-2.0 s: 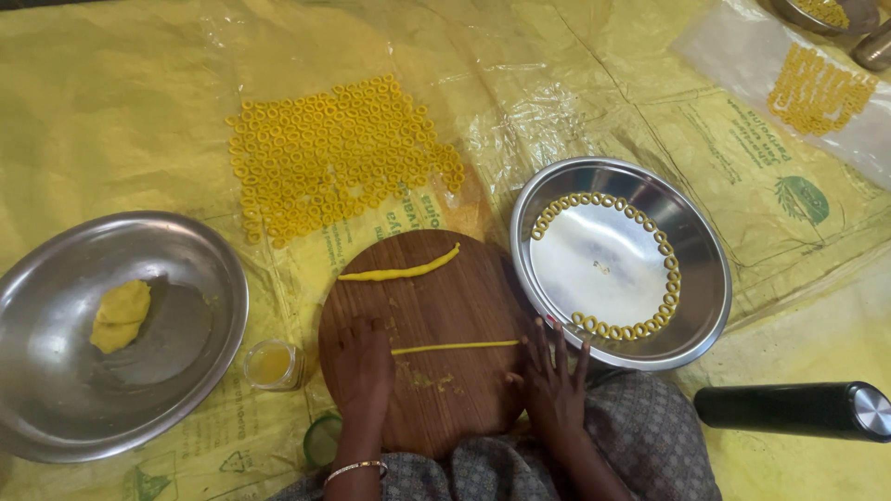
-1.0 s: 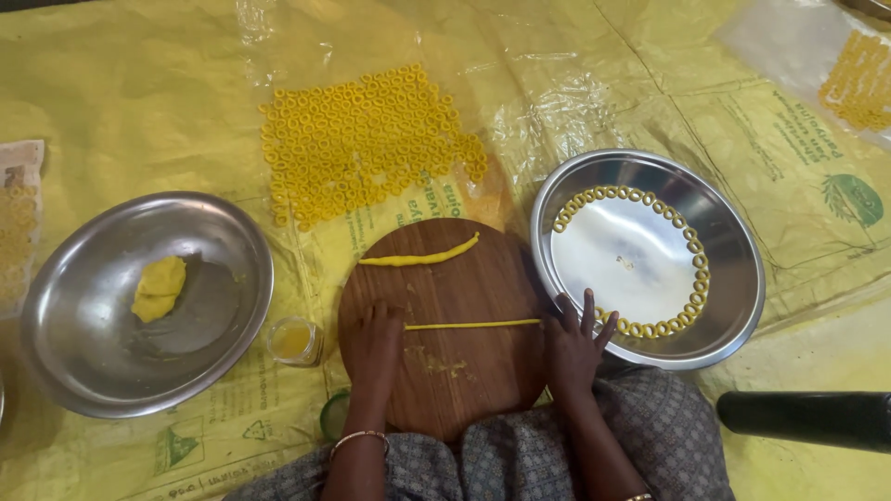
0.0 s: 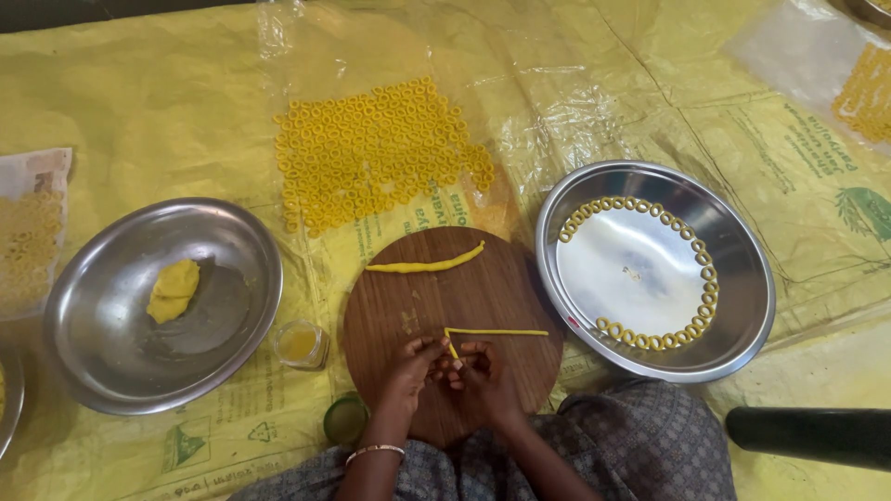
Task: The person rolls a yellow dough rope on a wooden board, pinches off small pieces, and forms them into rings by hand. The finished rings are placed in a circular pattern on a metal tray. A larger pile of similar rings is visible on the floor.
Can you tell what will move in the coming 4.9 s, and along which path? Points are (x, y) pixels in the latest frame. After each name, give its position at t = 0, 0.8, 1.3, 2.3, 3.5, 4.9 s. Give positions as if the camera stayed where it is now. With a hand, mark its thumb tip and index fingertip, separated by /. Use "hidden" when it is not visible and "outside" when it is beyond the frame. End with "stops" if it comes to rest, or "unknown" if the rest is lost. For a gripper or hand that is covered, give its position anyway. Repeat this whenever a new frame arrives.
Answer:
thin yellow dough rope: (484, 331) (486, 327) (506, 330) (521, 327) (521, 329) (529, 329)
left hand: (446, 340)/(444, 345) (455, 331)/(448, 331) (453, 327)/(458, 333) (458, 335)/(451, 327) (435, 329)/(435, 328) (405, 339)/(411, 320)
right hand: (459, 363)/(461, 351) (476, 345)/(468, 338) (473, 343)/(467, 338) (471, 349)/(460, 325) (474, 346)/(466, 334) (476, 340)/(474, 326)

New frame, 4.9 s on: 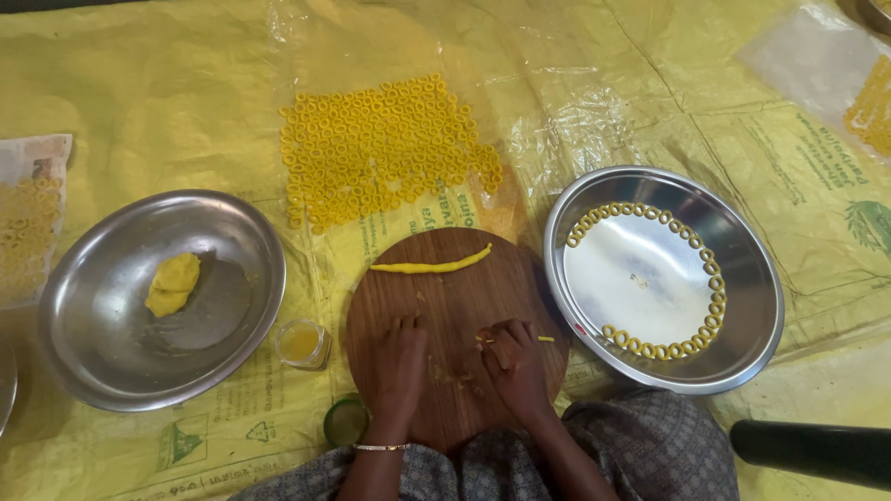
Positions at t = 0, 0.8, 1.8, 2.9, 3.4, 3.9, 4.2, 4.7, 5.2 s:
thin yellow dough rope: (537, 338) (512, 337) (452, 325) (463, 324) (461, 328) (469, 333) (475, 335) (508, 304) (505, 317)
left hand: (410, 344)/(416, 324) (417, 346)/(420, 325) (457, 326)/(446, 320) (464, 338)/(467, 329) (459, 338)/(462, 332) (450, 340)/(459, 316) (454, 334)/(457, 326) (449, 329)/(451, 327) (443, 344)/(451, 337)
right hand: (483, 347)/(481, 333) (490, 327)/(489, 314) (479, 342)/(472, 335) (477, 347)/(470, 330) (480, 342)/(474, 325) (477, 346)/(471, 326) (477, 343)/(473, 329) (514, 317)/(509, 302) (514, 314)/(509, 298)

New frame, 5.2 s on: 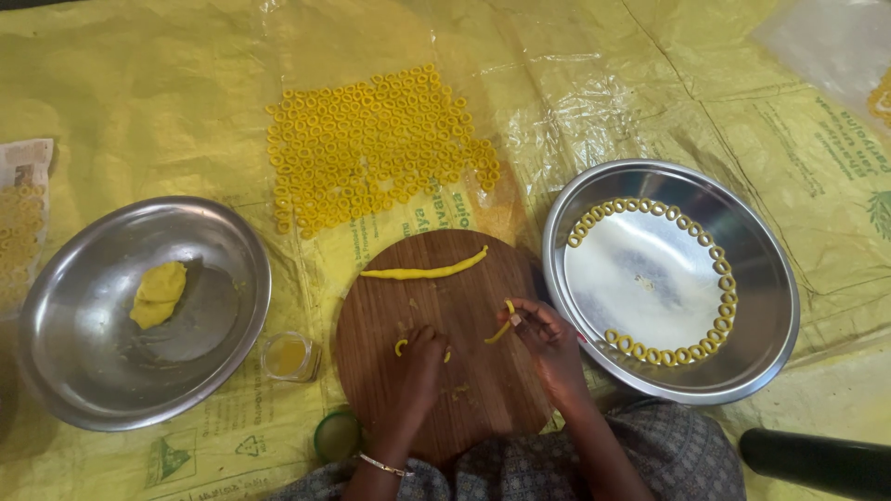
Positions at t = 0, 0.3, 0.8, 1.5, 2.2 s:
thin yellow dough rope: (505, 324) (513, 316) (458, 328) (469, 340) (475, 342)
left hand: (442, 352)/(450, 345) (454, 354)/(453, 340) (444, 321)/(460, 321) (462, 328)/(467, 326) (472, 340)/(474, 335)
right hand: (515, 321)/(510, 304) (519, 320)/(516, 304) (488, 348)/(480, 337) stops

